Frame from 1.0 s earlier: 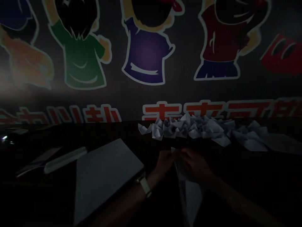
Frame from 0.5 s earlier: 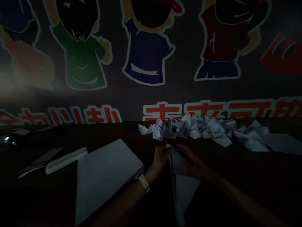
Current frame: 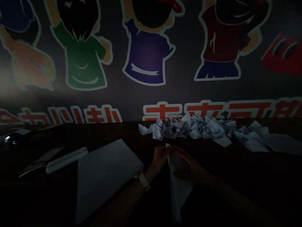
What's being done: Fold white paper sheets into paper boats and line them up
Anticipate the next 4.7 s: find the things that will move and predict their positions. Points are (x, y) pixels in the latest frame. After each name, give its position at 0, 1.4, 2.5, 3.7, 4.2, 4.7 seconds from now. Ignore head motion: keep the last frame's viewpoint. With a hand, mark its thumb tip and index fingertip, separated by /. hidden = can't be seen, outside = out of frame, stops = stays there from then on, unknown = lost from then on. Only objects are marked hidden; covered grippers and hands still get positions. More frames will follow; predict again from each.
white paper sheet folded into a boat: (180, 182) (178, 188) (181, 193) (176, 166) (179, 133) (175, 142)
left hand: (171, 146)/(170, 154) (176, 154)/(178, 155) (182, 160)/(181, 164) unknown
right hand: (177, 175)/(173, 149) (182, 154)/(182, 154) (181, 156)/(181, 160) (183, 153)/(184, 164) (184, 153)/(184, 164) (178, 163)/(179, 170)

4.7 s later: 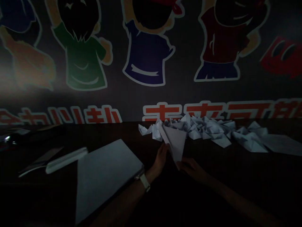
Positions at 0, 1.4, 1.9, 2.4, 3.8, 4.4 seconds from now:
white paper sheet folded into a boat: (174, 142) (181, 188) (180, 192) (179, 190) (179, 192) (175, 184)
left hand: (168, 145)/(172, 143) (176, 157)/(179, 156) (175, 156)/(180, 157) unknown
right hand: (178, 163)/(178, 170) (180, 158)/(176, 154) (184, 163)/(175, 157) (184, 163)/(174, 157) (180, 157)/(180, 162) (175, 167)/(179, 165)

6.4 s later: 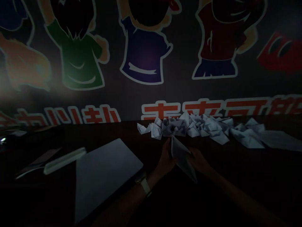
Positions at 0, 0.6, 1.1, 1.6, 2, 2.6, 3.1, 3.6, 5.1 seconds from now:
white paper sheet folded into a boat: (182, 158) (181, 152) (177, 146) (176, 144) (174, 142) (172, 155) (173, 165) (178, 151) (175, 158)
left hand: (177, 156)/(172, 139) (173, 153)/(176, 142) (170, 147)/(172, 140) (170, 147)/(171, 143) (171, 148)/(172, 151) (168, 144)/(169, 147) (169, 146)/(171, 148) (168, 145)/(170, 150) (178, 173)/(179, 153)
right hand: (184, 152)/(178, 150) (191, 147)/(185, 143) (184, 144)/(178, 148) (180, 152)/(177, 155) (178, 155)/(175, 157) (177, 163)/(174, 164) (180, 153)/(178, 156) (189, 145)/(185, 148) (185, 154)/(183, 145)

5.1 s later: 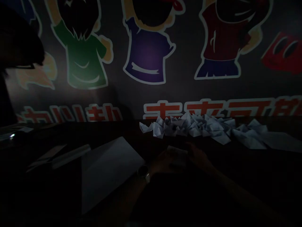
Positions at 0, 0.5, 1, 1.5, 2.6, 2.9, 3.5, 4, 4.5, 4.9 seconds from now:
white paper sheet folded into a boat: (177, 156) (176, 152) (177, 153) (177, 154) (179, 153) (179, 153) (179, 153) (172, 148) (173, 149) (170, 147)
left hand: (180, 171)/(180, 152) (173, 157)/(176, 156) (169, 149)/(168, 150) (168, 149)/(168, 150) (174, 145)/(173, 140) (173, 144)/(172, 141) (168, 141)/(171, 145) (169, 142)/(169, 143) (171, 144)/(170, 142) (171, 144)/(169, 141)
right hand: (187, 153)/(184, 144) (187, 159)/(181, 155) (187, 149)/(184, 148) (186, 148)/(183, 147) (182, 144)/(181, 147) (182, 145)/(181, 147) (183, 144)/(183, 147) (181, 148)/(179, 150) (180, 148)/(182, 154) (181, 149)/(181, 145)

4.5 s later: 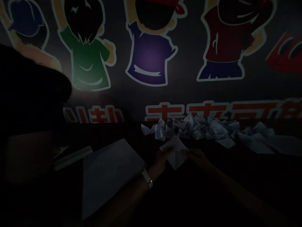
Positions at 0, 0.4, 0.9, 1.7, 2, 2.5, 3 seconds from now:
left hand: (173, 147)/(172, 145) (173, 147)/(171, 144) (171, 145)/(170, 143) (167, 141)/(169, 142) (173, 146)/(171, 145) stops
right hand: (183, 151)/(185, 158) (183, 152)/(184, 148) (185, 149)/(185, 151) (189, 145)/(186, 147) (187, 148)/(186, 152) (186, 148)/(184, 150) (186, 148)/(184, 148)

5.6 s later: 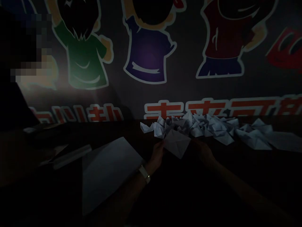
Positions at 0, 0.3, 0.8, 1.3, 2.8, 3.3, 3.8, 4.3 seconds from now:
white paper sheet folded into a boat: (177, 143) (177, 147) (175, 145) (178, 150) (181, 149) (182, 152) (188, 162) (189, 165)
left hand: (166, 141)/(168, 144) (167, 141)/(169, 144) (171, 145)/(173, 144) (167, 148)/(169, 150) (177, 149)/(179, 151) (178, 152)/(181, 150) (183, 159)/(185, 163) (184, 161)/(186, 166)
right hand: (190, 144)/(186, 139) (187, 149)/(182, 142) (183, 149)/(181, 153) (185, 151)/(185, 156) (183, 146)/(180, 148) (182, 149)/(180, 152) (183, 147)/(179, 147) (186, 145)/(182, 147)

